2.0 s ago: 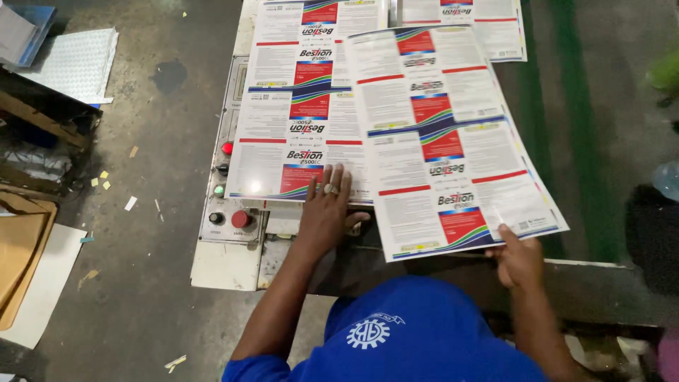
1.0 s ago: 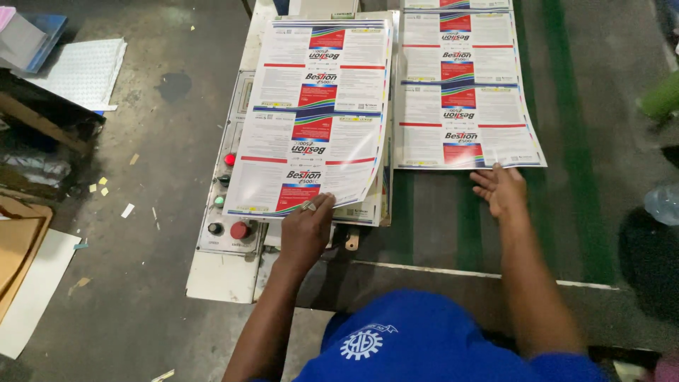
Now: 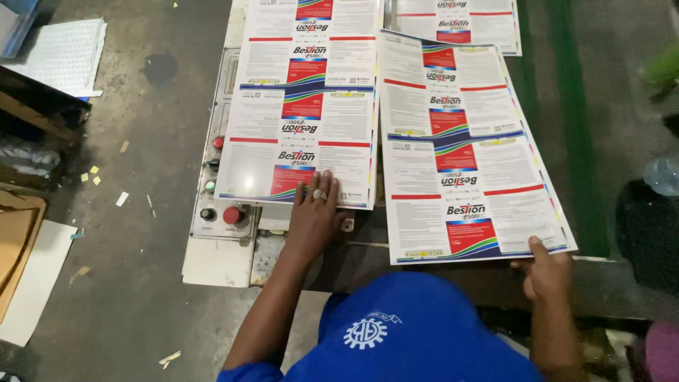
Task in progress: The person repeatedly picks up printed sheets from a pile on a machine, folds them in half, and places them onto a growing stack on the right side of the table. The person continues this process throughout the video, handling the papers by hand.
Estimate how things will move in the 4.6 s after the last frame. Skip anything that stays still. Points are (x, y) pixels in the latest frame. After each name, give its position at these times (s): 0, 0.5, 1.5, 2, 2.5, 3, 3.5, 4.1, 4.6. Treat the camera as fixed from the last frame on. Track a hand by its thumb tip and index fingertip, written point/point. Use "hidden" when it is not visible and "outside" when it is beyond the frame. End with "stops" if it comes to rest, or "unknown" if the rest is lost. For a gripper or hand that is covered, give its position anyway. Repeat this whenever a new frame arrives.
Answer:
printed label sheet: (454, 141) (457, 111) (452, 49) (452, 49) (452, 49) hidden hidden hidden hidden
printed label sheet: (304, 87) (307, 94) (405, 134) (454, 153) (450, 111) (440, 70) stops
printed label sheet: hidden hidden (297, 93) (297, 93) (303, 99) (346, 126) (427, 132) (448, 142) (445, 111)
left hand: (343, 215)/(334, 180) (329, 196)/(330, 190) (384, 214)/(377, 189) (332, 210)/(329, 188) (329, 203)/(331, 191) (409, 229)/(409, 217) (378, 219)/(372, 195) (342, 213)/(332, 183) (328, 202)/(331, 190)
right hand: (532, 239)/(534, 229) (514, 191)/(517, 184) (492, 224)/(493, 211) (525, 246)/(531, 237) (516, 187)/(513, 187) (436, 234)/(429, 217) (508, 232)/(512, 222) (512, 233)/(515, 225) (513, 196)/(513, 191)

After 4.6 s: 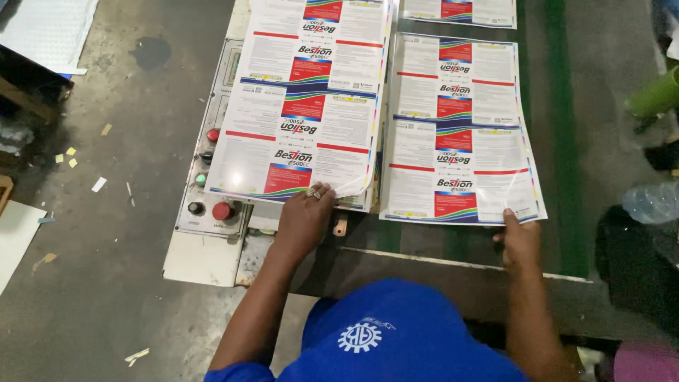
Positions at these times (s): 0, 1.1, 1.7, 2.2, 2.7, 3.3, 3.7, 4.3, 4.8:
printed label sheet: (454, 123) (481, 38) (481, 38) (481, 38) hidden hidden hidden hidden hidden
printed label sheet: (307, 88) (378, 129) (460, 157) (461, 99) (478, 57) (478, 57) (478, 57) hidden hidden
printed label sheet: hidden (270, 93) (270, 93) (309, 99) (351, 141) (472, 166) (469, 161) (462, 109) (462, 109)
printed label sheet: hidden hidden hidden hidden (246, 100) (246, 100) (311, 95) (309, 105) (354, 138)
left hand: (327, 205)/(330, 193) (420, 252)/(418, 230) (330, 215)/(325, 196) (319, 205)/(320, 200) (404, 240)/(405, 227) (341, 221)/(324, 182) (324, 202)/(325, 199) (329, 210)/(331, 198) (416, 256)/(415, 235)
right hand: (508, 211)/(508, 206) (446, 228)/(442, 215) (510, 247)/(510, 240) (507, 172)/(500, 169) (427, 234)/(417, 220) (523, 251)/(525, 245) (500, 233)/(498, 226) (491, 190)/(497, 182) (434, 229)/(427, 217)

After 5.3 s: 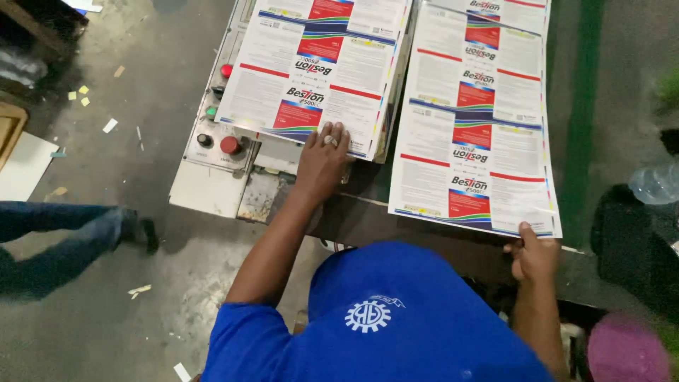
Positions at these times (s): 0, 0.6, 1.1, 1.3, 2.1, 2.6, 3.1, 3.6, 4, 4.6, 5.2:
printed label sheet: (474, 115) (472, 99) hidden hidden hidden hidden hidden hidden hidden hidden hidden
printed label sheet: (326, 30) (342, 56) (361, 186) (386, 196) (496, 154) (502, 112) (520, 65) outside outside hidden hidden
printed label sheet: hidden hidden hidden hidden (328, 91) (351, 60) (356, 46) (342, 46) (371, 73) (461, 74) (489, 45)
printed label sheet: hidden hidden hidden hidden hidden hidden hidden (376, 131) (376, 131) (376, 131) (345, 31)
left hand: (354, 161)/(345, 130) (351, 155)/(346, 151) (422, 178)/(428, 171) (451, 206)/(446, 192) (368, 161)/(355, 127) (355, 169)/(350, 151) (352, 131)/(355, 126) (323, 136)/(326, 126) (376, 172)/(379, 158) (341, 164)/(343, 132) (337, 152)/(329, 138)
right hand: (521, 222)/(525, 214) (502, 177)/(502, 171) (470, 194)/(461, 171) (469, 190)/(462, 180) (546, 244)/(547, 231) (526, 179)/(524, 170) (464, 150)/(487, 134) (438, 110)/(458, 89) (387, 185)/(412, 160) (492, 181)/(497, 173) (527, 116)/(530, 110)

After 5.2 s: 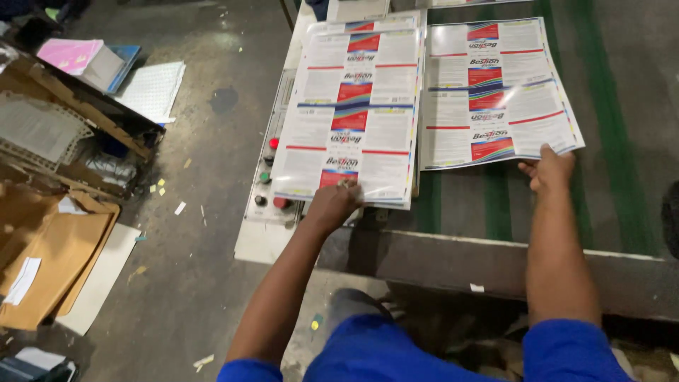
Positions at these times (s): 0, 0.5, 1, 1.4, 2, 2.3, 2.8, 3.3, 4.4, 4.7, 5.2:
printed label sheet: (486, 90) (481, 28) (498, 16) (498, 16) (498, 16) hidden hidden hidden hidden hidden hidden
printed label sheet: (351, 106) (358, 80) (396, 85) (476, 119) (492, 47) outside outside outside hidden hidden hidden
printed label sheet: hidden hidden (343, 88) (343, 88) (397, 30) (403, 2) (378, 62) (486, 101) outside stops
printed label sheet: hidden hidden hidden hidden hidden hidden (308, 90) (308, 90) (394, 74) (428, 92) (508, 120)
left hand: (363, 202)/(354, 190) (354, 192)/(357, 184) (418, 199)/(422, 177) (389, 206)/(383, 178) (365, 202)/(366, 186) (356, 191)/(360, 175) (434, 209)/(429, 183) (392, 193)/(376, 162) (419, 177)/(420, 159) (474, 201)/(473, 180) (395, 193)/(381, 159)
right hand: (544, 143)/(546, 137) (534, 67)/(529, 72) (428, 194)/(422, 181) (535, 216)/(536, 210) (518, 132)/(516, 127) (511, 122)/(519, 118) (463, 198)/(461, 190) (560, 218)/(562, 211) (493, 166)/(489, 157) (479, 197)/(470, 193) (573, 227)/(570, 221)

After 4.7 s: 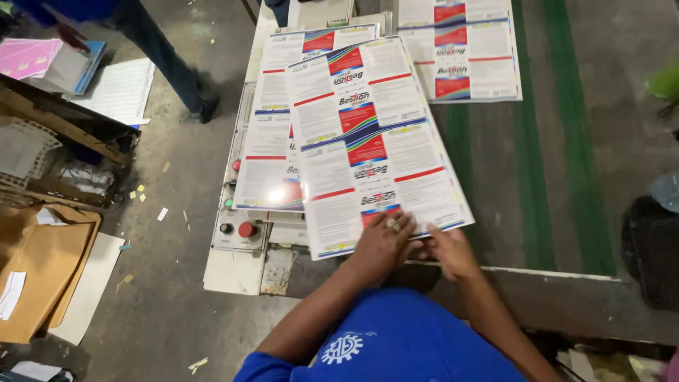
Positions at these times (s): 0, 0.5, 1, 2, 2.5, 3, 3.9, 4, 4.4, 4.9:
printed label sheet: (363, 134) (451, 155) (454, 121) (453, 43) (453, 43) hidden hidden hidden hidden hidden
printed label sheet: (271, 119) (271, 119) (296, 127) (367, 141) (458, 157) (453, 104) (429, 44) (429, 44) (429, 44) hidden
printed label sheet: hidden hidden hidden (283, 116) (283, 116) (299, 119) (398, 151) (424, 151) (462, 170) (458, 117)
printed label sheet: hidden hidden hidden hidden hidden hidden (294, 120) (294, 120) (309, 115) (309, 119)
left hand: (414, 243)/(412, 222) (343, 226)/(329, 191) (327, 209)/(328, 202) (387, 222)/(386, 207) (340, 225)/(329, 197) (326, 206)/(326, 199) (351, 215)/(343, 191) (343, 219)/(327, 186) (330, 207)/(329, 195) (323, 201)/(324, 192)
right hand: (429, 228)/(421, 221) (522, 254)/(520, 247) (504, 200)/(502, 194) (467, 226)/(467, 215) (534, 255)/(537, 247) (514, 174)/(511, 172) (490, 233)/(490, 224) (512, 245)/(512, 235) (530, 267)/(536, 258) (513, 196)/(510, 193)

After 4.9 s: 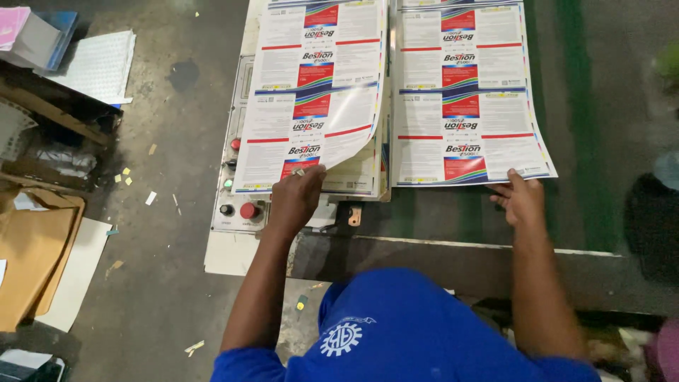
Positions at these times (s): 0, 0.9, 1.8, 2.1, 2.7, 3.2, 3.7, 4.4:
printed label sheet: (460, 91) (483, 24) hidden hidden hidden hidden hidden hidden
printed label sheet: (313, 90) (420, 132) (464, 124) (455, 79) (456, 17) (456, 17) (456, 17) hidden
printed label sheet: hidden (307, 87) (318, 97) (313, 98) (351, 114) (445, 133) (465, 134) (461, 55)
printed label sheet: hidden hidden hidden hidden (260, 92) (260, 92) (315, 85) (340, 112)
left hand: (322, 180)/(323, 170) (345, 200)/(332, 161) (324, 184)/(324, 176) (325, 187)/(327, 177) (418, 225)/(413, 211) (329, 197)/(322, 165) (323, 174)/(325, 167) (381, 216)/(381, 205)
right hand: (511, 173)/(508, 170) (514, 222)/(512, 217) (521, 215)/(522, 209) (508, 148)/(504, 147) (425, 206)/(418, 199) (535, 230)/(534, 222) (520, 232)/(521, 224) (444, 212)/(440, 198)

